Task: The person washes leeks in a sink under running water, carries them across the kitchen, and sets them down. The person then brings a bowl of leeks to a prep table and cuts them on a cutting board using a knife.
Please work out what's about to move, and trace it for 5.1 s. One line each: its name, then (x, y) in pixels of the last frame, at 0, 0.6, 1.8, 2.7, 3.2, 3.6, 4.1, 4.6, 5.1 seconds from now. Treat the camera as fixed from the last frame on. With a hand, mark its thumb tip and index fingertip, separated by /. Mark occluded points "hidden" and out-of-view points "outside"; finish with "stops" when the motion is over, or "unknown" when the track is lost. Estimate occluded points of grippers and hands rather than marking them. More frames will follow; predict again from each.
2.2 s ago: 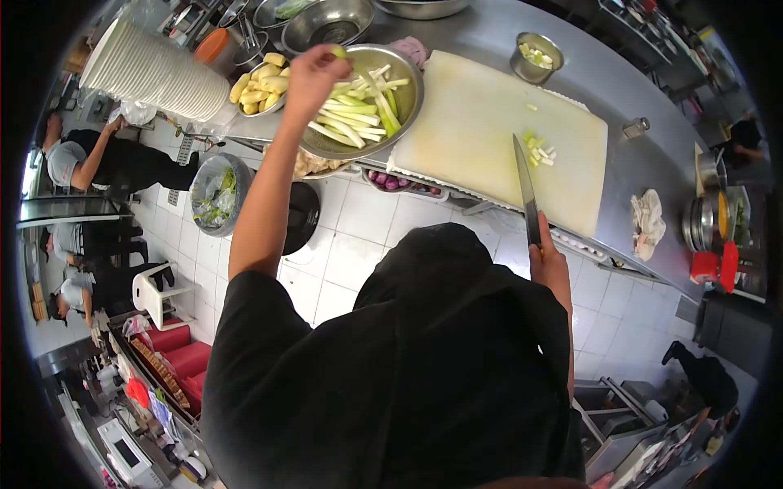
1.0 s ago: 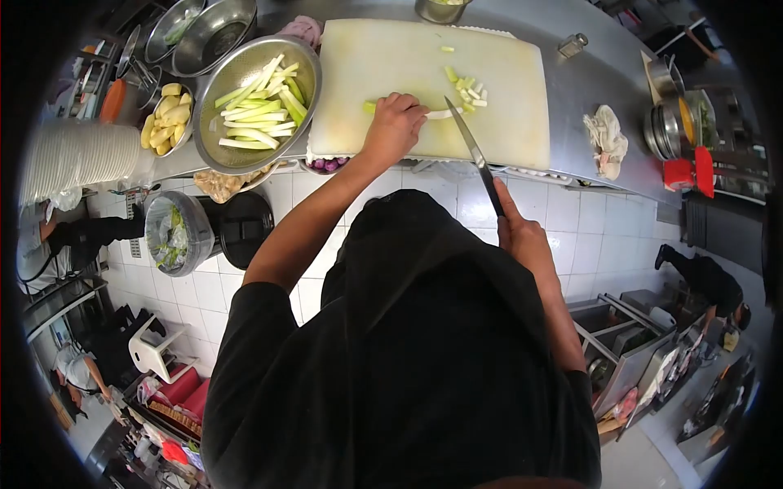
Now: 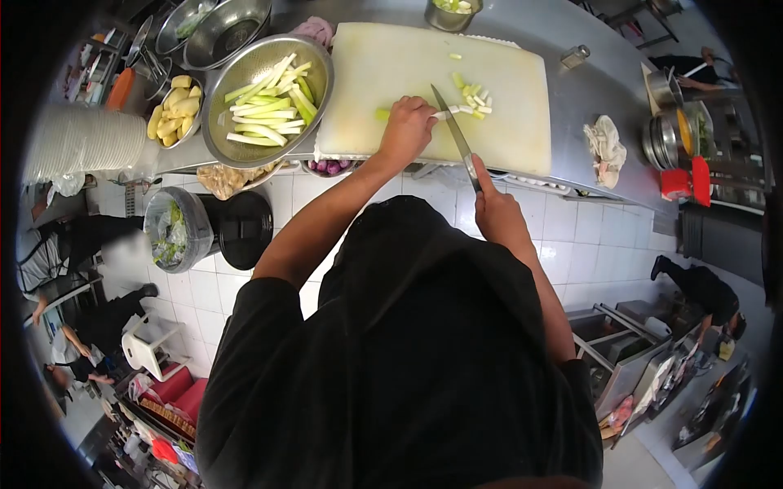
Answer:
long kitchen knife with orange handle: (466, 153) (461, 164) (452, 159) (432, 163) (448, 145) (458, 152) (455, 146) (454, 145) (467, 160)
trimmed leek stalk: (421, 116) (412, 119) (399, 119) (394, 121) (416, 106) hidden hidden hidden hidden
left hand: (434, 119)/(435, 112) (404, 124)/(409, 115) (392, 127)/(391, 115) (388, 130)/(388, 122) (413, 113)/(411, 102) (277, 122)/(289, 100) (306, 121)/(319, 101) (299, 96)/(298, 78) (352, 91)/(352, 79)
right hand: (484, 200)/(481, 159) (483, 218)/(479, 175) (480, 214)/(474, 169) (464, 216)/(454, 174) (469, 194)/(463, 150) (476, 193)/(473, 152) (471, 195)/(472, 153) (468, 196)/(471, 154) (478, 196)/(478, 159)

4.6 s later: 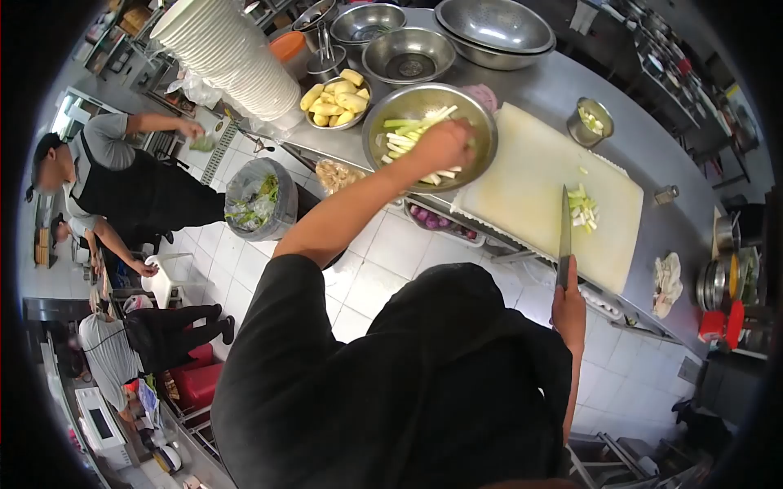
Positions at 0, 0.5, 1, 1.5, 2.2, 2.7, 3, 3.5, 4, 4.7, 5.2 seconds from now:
long kitchen knife with orange handle: (565, 244) (571, 260) (571, 262) (564, 257) (569, 270) (561, 266) (556, 259) (557, 258) (551, 247) stops
pair of thin leek stalks: hidden (533, 173) (540, 206) (526, 195) (535, 205) (532, 205) (530, 205) (530, 206) (529, 204) (525, 203) (520, 206)
left hand: (467, 151)/(471, 136) (524, 172)/(526, 162) (517, 208)/(526, 185) (520, 195)/(526, 185) (535, 213)/(541, 203) (540, 212)/(539, 204) (539, 212)/(538, 204) (530, 214)/(532, 204) (527, 211)/(530, 202) (525, 211)/(528, 202) (519, 212)/(522, 199)
right hand: (561, 290)/(575, 256) (569, 292)/(578, 262) (567, 293)/(580, 264) (559, 289)/(572, 258) (564, 305)/(578, 275) (558, 311)/(572, 277) (552, 306)/(565, 270) (555, 308)/(567, 272) (551, 289)/(563, 254) (546, 294)/(555, 258) (550, 296)/(559, 260)

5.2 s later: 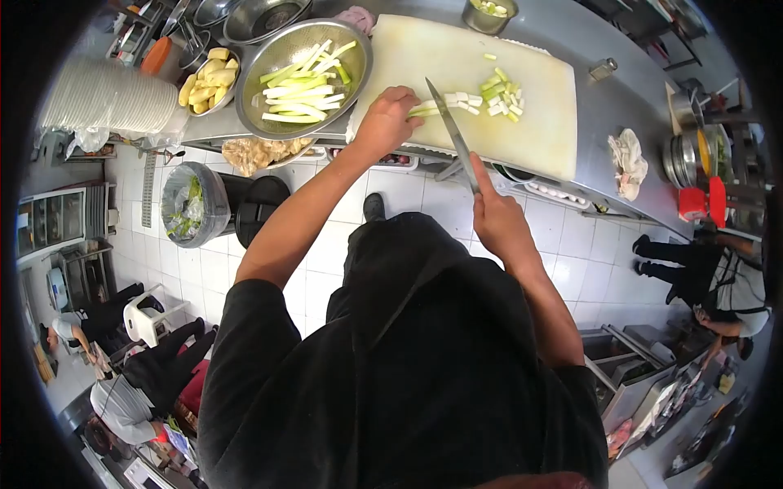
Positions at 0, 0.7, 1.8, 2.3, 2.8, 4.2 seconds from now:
long kitchen knife with orange handle: (461, 147) (456, 148) (476, 149) (488, 152) (476, 165) (472, 153)
pair of thin leek stalks: (418, 111) (410, 112) (412, 99) (421, 105) (434, 105) (472, 91)
left hand: (419, 118)/(418, 103) (409, 122)/(405, 105) (406, 111)/(405, 101) (412, 116)/(408, 111) (426, 113)/(428, 106) (324, 96)/(332, 80)
right hand: (481, 200)/(478, 157) (480, 205)/(475, 159) (493, 202)/(496, 160) (499, 206)/(501, 163) (496, 219)/(495, 173) (490, 203)/(490, 162)

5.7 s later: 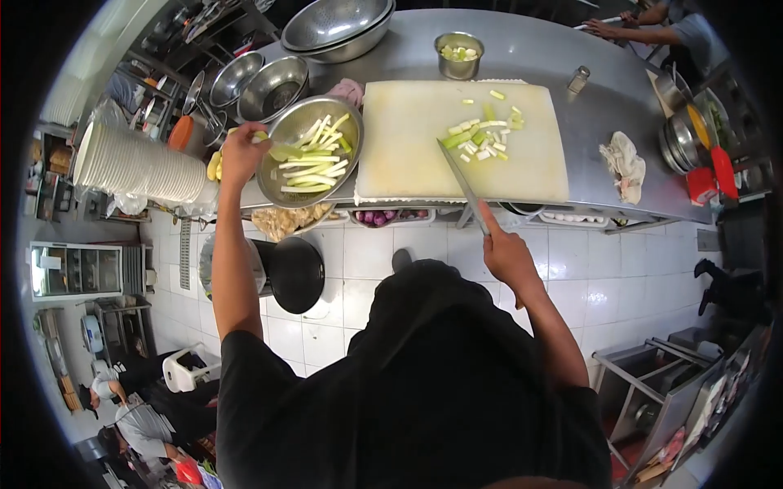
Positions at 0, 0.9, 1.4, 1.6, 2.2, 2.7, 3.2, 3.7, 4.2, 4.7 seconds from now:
pair of pale green leek stalks: (279, 149) (404, 160) (408, 157) (405, 158) (410, 159) (400, 157) (407, 167) (409, 154) (418, 156) (419, 158)
left hand: (269, 142)/(264, 129) (394, 179)/(385, 157) (388, 165)/(386, 156) (383, 147)/(383, 137) (383, 171)/(385, 161) (414, 178)/(416, 157) (426, 181)/(418, 174) (416, 166)/(403, 146) (426, 170)/(423, 153) (427, 165)/(423, 155)

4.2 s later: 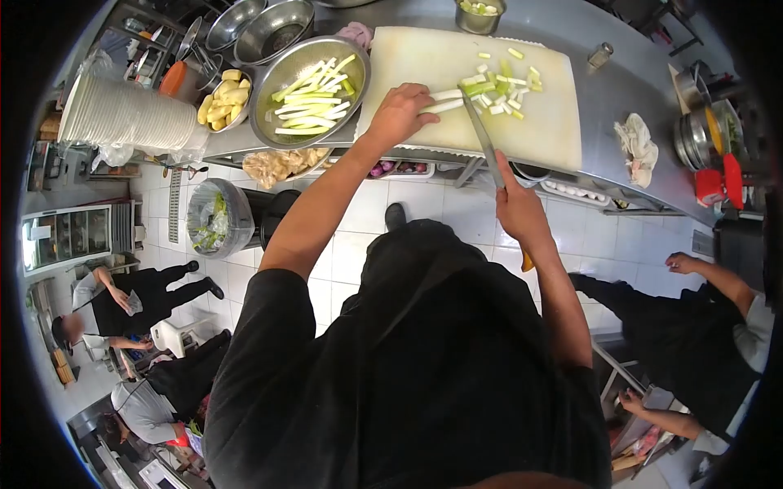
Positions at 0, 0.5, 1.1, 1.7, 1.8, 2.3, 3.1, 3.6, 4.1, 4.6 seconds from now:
long kitchen knife with orange handle: (488, 149) (487, 151) (473, 148) (468, 150) (466, 152) (460, 136) (445, 139) (444, 150) (435, 138) (433, 150)
pair of pale green leek stalks: (428, 103) (421, 103) (413, 98) (406, 100) (404, 100) (401, 98) (383, 89) (373, 94) (371, 92) (366, 95)
left hand: (435, 117)/(434, 100) (437, 113)/(433, 102) (436, 111)/(434, 103) (426, 112)/(426, 103) (425, 113)/(425, 104) (424, 113)/(424, 103) (419, 112)/(421, 103) (406, 116)/(404, 104) (405, 116)/(406, 104) (399, 116)/(397, 104)
right hand: (502, 193)/(502, 152) (504, 200)/(503, 156) (491, 200)/(487, 152) (492, 205)/(486, 158) (490, 205)/(484, 159) (479, 183)/(474, 139) (466, 194)/(461, 148) (469, 205)/(464, 157) (457, 189)/(449, 143) (460, 204)/(454, 155)

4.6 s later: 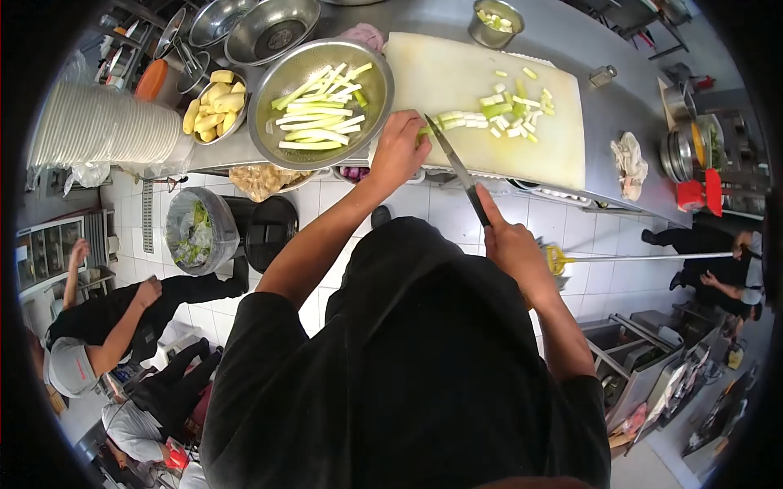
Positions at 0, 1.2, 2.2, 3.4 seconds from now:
long kitchen knife with orange handle: (466, 180) (469, 160) (485, 155) (491, 153)
pair of pale green leek stalks: (425, 131) (473, 94) stops
trimmed leek stalk: hidden hidden (338, 127) (439, 118)
left hand: (424, 137)/(423, 125) (397, 116)/(404, 100) (336, 141)/(346, 119) (419, 120)/(411, 112)
right hand: (491, 235)/(488, 187) (492, 207)/(490, 165) (500, 199)/(501, 159) (503, 193)/(505, 152)

